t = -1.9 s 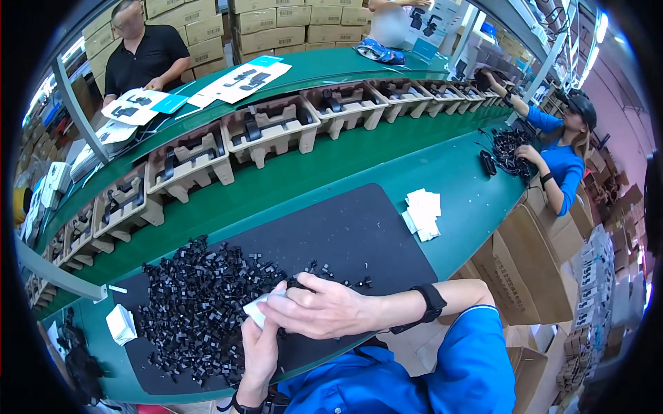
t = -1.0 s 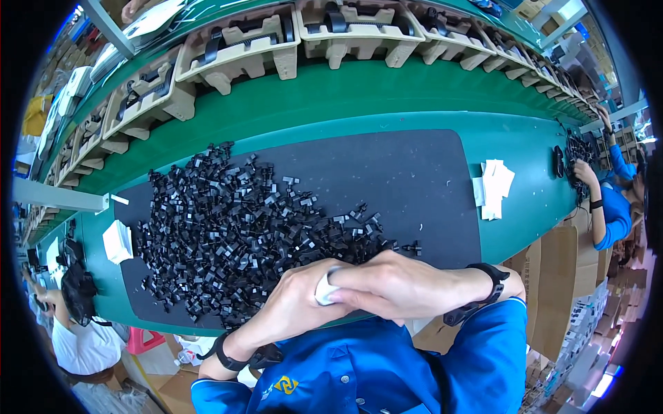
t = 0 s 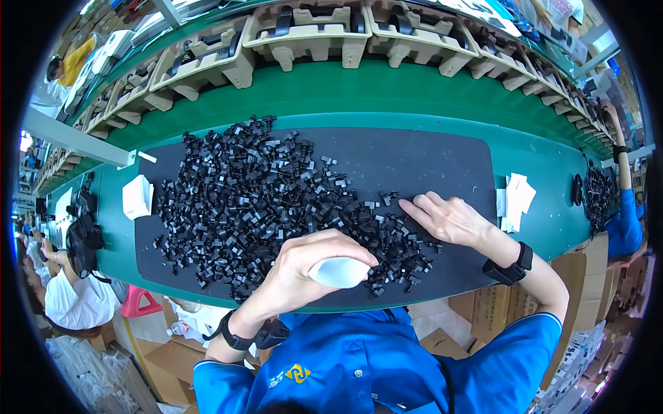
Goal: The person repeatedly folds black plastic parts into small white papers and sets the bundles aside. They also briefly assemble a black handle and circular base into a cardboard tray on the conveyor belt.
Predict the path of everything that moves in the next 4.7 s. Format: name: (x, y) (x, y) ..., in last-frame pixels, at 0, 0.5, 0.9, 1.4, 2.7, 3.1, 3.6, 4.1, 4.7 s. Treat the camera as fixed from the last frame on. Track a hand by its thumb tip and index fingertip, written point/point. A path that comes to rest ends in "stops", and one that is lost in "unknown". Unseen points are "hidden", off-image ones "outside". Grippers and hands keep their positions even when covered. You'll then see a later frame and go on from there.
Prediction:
small white paper pouch: (339, 272) (341, 260) (351, 268) (356, 255) (363, 264) (468, 201) (538, 76) hidden hidden
small black plastic clip: (406, 205) (350, 264) hidden hidden hidden hidden hidden hidden hidden
left hand: (363, 281)/(368, 262) (354, 264)/(361, 245) (366, 272)/(374, 252) (353, 273)/(356, 252) (364, 263)/(368, 251) (261, 205)/(285, 214) (158, 174)/(178, 178) (196, 202)/(183, 183) (158, 210)/(147, 167)
right hand: (430, 218)/(405, 205) (389, 272)/(370, 251) (378, 287)/(373, 276) (374, 272)/(365, 227) (393, 263)/(394, 252) (492, 183)/(496, 181) (540, 76)/(544, 77) (547, 69)/(546, 64) (533, 184)/(526, 161)

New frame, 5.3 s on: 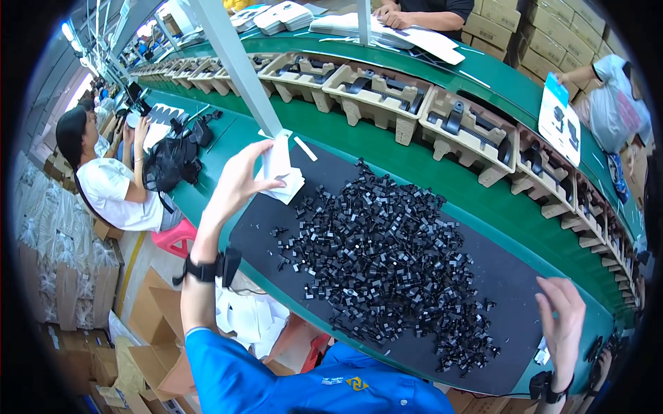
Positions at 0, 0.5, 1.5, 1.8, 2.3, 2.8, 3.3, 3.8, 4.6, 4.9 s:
thin stack of white paper pouches: (277, 158) (275, 172) (458, 293) (434, 303) (459, 304) (433, 334) (402, 308) (385, 272) (368, 252) (371, 260)
small white paper pouch: hidden hidden hidden hidden hidden hidden (556, 332) (553, 314) (602, 227) hidden
left hand: (282, 191)/(275, 144) (272, 187)/(280, 150) (435, 313)/(446, 264) (456, 323)/(466, 299) (458, 315)/(466, 307) (427, 364)/(440, 344) (414, 342)/(426, 314) (404, 299)/(408, 263) (386, 266)/(385, 236) (392, 276)/(390, 243)
right hand: (539, 300)/(542, 283) (497, 312)/(499, 298) (472, 319)/(449, 317) (445, 345)/(451, 332) (458, 332)/(477, 316) (440, 370)/(432, 351) (551, 330)/(552, 330) (564, 312)/(565, 314) (602, 227)/(606, 228) (607, 223)/(610, 225)

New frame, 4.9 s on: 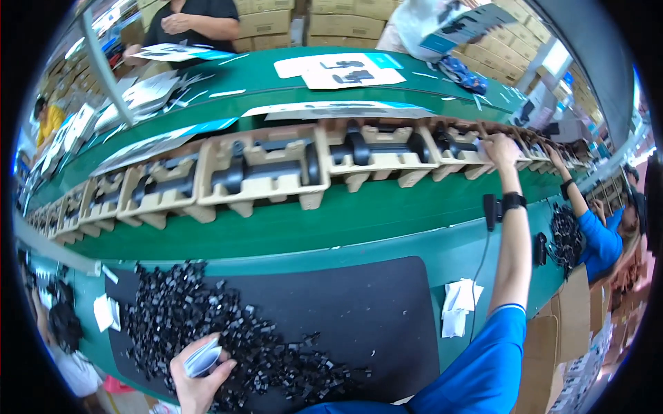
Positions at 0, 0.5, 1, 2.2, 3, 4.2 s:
thin stack of white paper pouches: (203, 358) (249, 392) (238, 408) (287, 408) (258, 398) (249, 394)
left hand: (231, 362)/(213, 333) (276, 394)/(257, 358) outside/(243, 376) (292, 412)/(295, 384) (281, 401)/(267, 369) (272, 403)/(244, 360)
right hand: (486, 140)/(492, 139) (360, 383)/(343, 370) (372, 370)/(364, 359) outside (361, 324)/(369, 313) outside/(283, 400)

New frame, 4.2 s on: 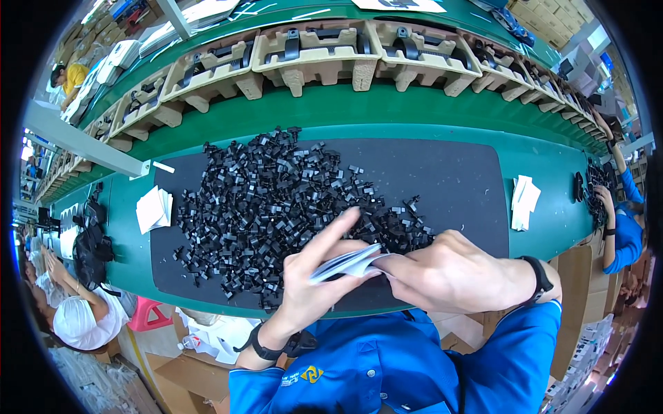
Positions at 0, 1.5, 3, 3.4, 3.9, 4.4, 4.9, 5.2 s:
thin stack of white paper pouches: (345, 263) (380, 270) (339, 211) (348, 243) (369, 311) (348, 275) (348, 262) (308, 262)
small white paper pouch: (365, 268) (405, 283) hidden hidden hidden hidden hidden hidden
left hand: (369, 276)/(349, 209) (394, 274)/(395, 247) (350, 206)/(356, 190) (357, 257)/(372, 237) (386, 326)/(396, 290) (378, 293)/(375, 258) (374, 283)/(366, 245) (347, 280)/(335, 241)
right hand: (404, 284)/(390, 262) (417, 275)/(428, 265) (364, 253)/(343, 178) (374, 270)/(360, 250) (395, 330)/(380, 318) (418, 206)/(427, 200) (416, 205)/(410, 195) (402, 202)/(398, 182)

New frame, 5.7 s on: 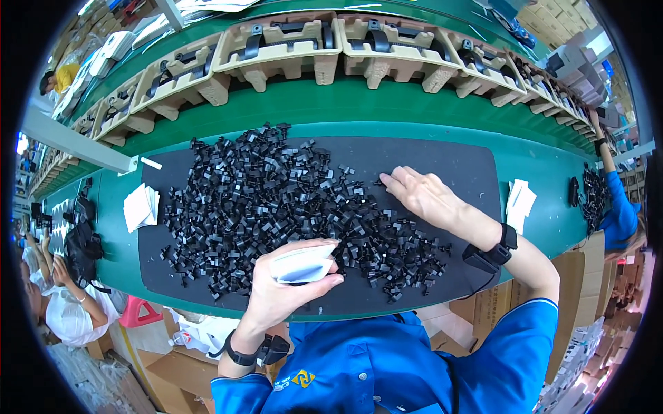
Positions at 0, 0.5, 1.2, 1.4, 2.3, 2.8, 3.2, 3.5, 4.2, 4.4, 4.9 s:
thin stack of white paper pouches: (302, 264) (334, 277) (285, 267) (306, 272) (337, 253) (248, 220) (267, 201) (280, 209) (329, 236) (340, 269) (355, 314)
small white paper pouch: hidden hidden (345, 267) (369, 275) (379, 267) (507, 96) (525, 86) hidden hidden hidden hidden
small black plastic clip: (380, 183) (338, 297) hidden hidden hidden hidden hidden hidden hidden hidden hidden
left hand: (339, 280)/(328, 243) (351, 290)/(355, 240) (346, 278)/(297, 202) (352, 279)/(320, 208) (380, 270)/(359, 204) (262, 206)/(262, 189) (279, 190)/(276, 179) (292, 201)/(287, 188) (338, 246)/(357, 232) (351, 274)/(368, 252) (364, 326)/(377, 296)
right hand: (394, 194)/(386, 181) (388, 295)/(370, 286) (375, 280)/(362, 248) (382, 285)/(371, 263) (405, 273)/(406, 259) (520, 117)/(524, 117) (523, 89)/(530, 90) (532, 87)/(538, 79) (359, 265)/(337, 228) (374, 283)/(351, 259) (394, 335)/(373, 330)

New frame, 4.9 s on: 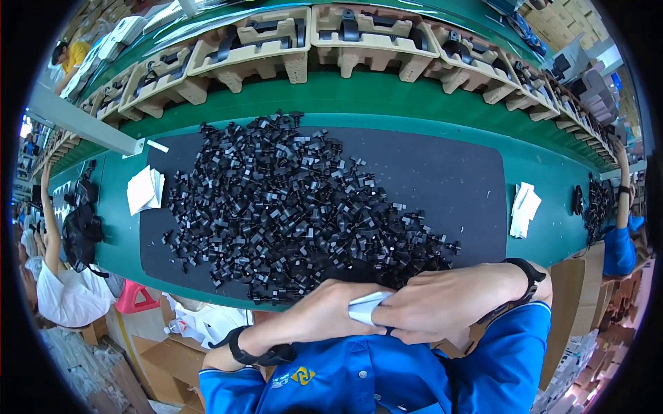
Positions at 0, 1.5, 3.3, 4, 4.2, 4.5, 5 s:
thin stack of white paper pouches: (368, 307) (344, 277) (336, 251) (254, 200) (253, 202) (245, 214) (239, 212)
small white paper pouch: hidden (347, 292) (366, 261) (521, 75) (513, 80) hidden hidden
left hand: (376, 320)/(390, 289) (362, 285)/(374, 245) (363, 251)/(353, 216) (262, 187)/(270, 186) (260, 190)/(268, 188) (254, 203)/(262, 197) (250, 201)/(255, 194)
right hand: (408, 329)/(386, 324) (406, 301)/(374, 279) (391, 258)/(399, 246) (522, 78)/(525, 80) (515, 83)/(521, 86) (517, 88)/(525, 88) (519, 86)/(528, 78)

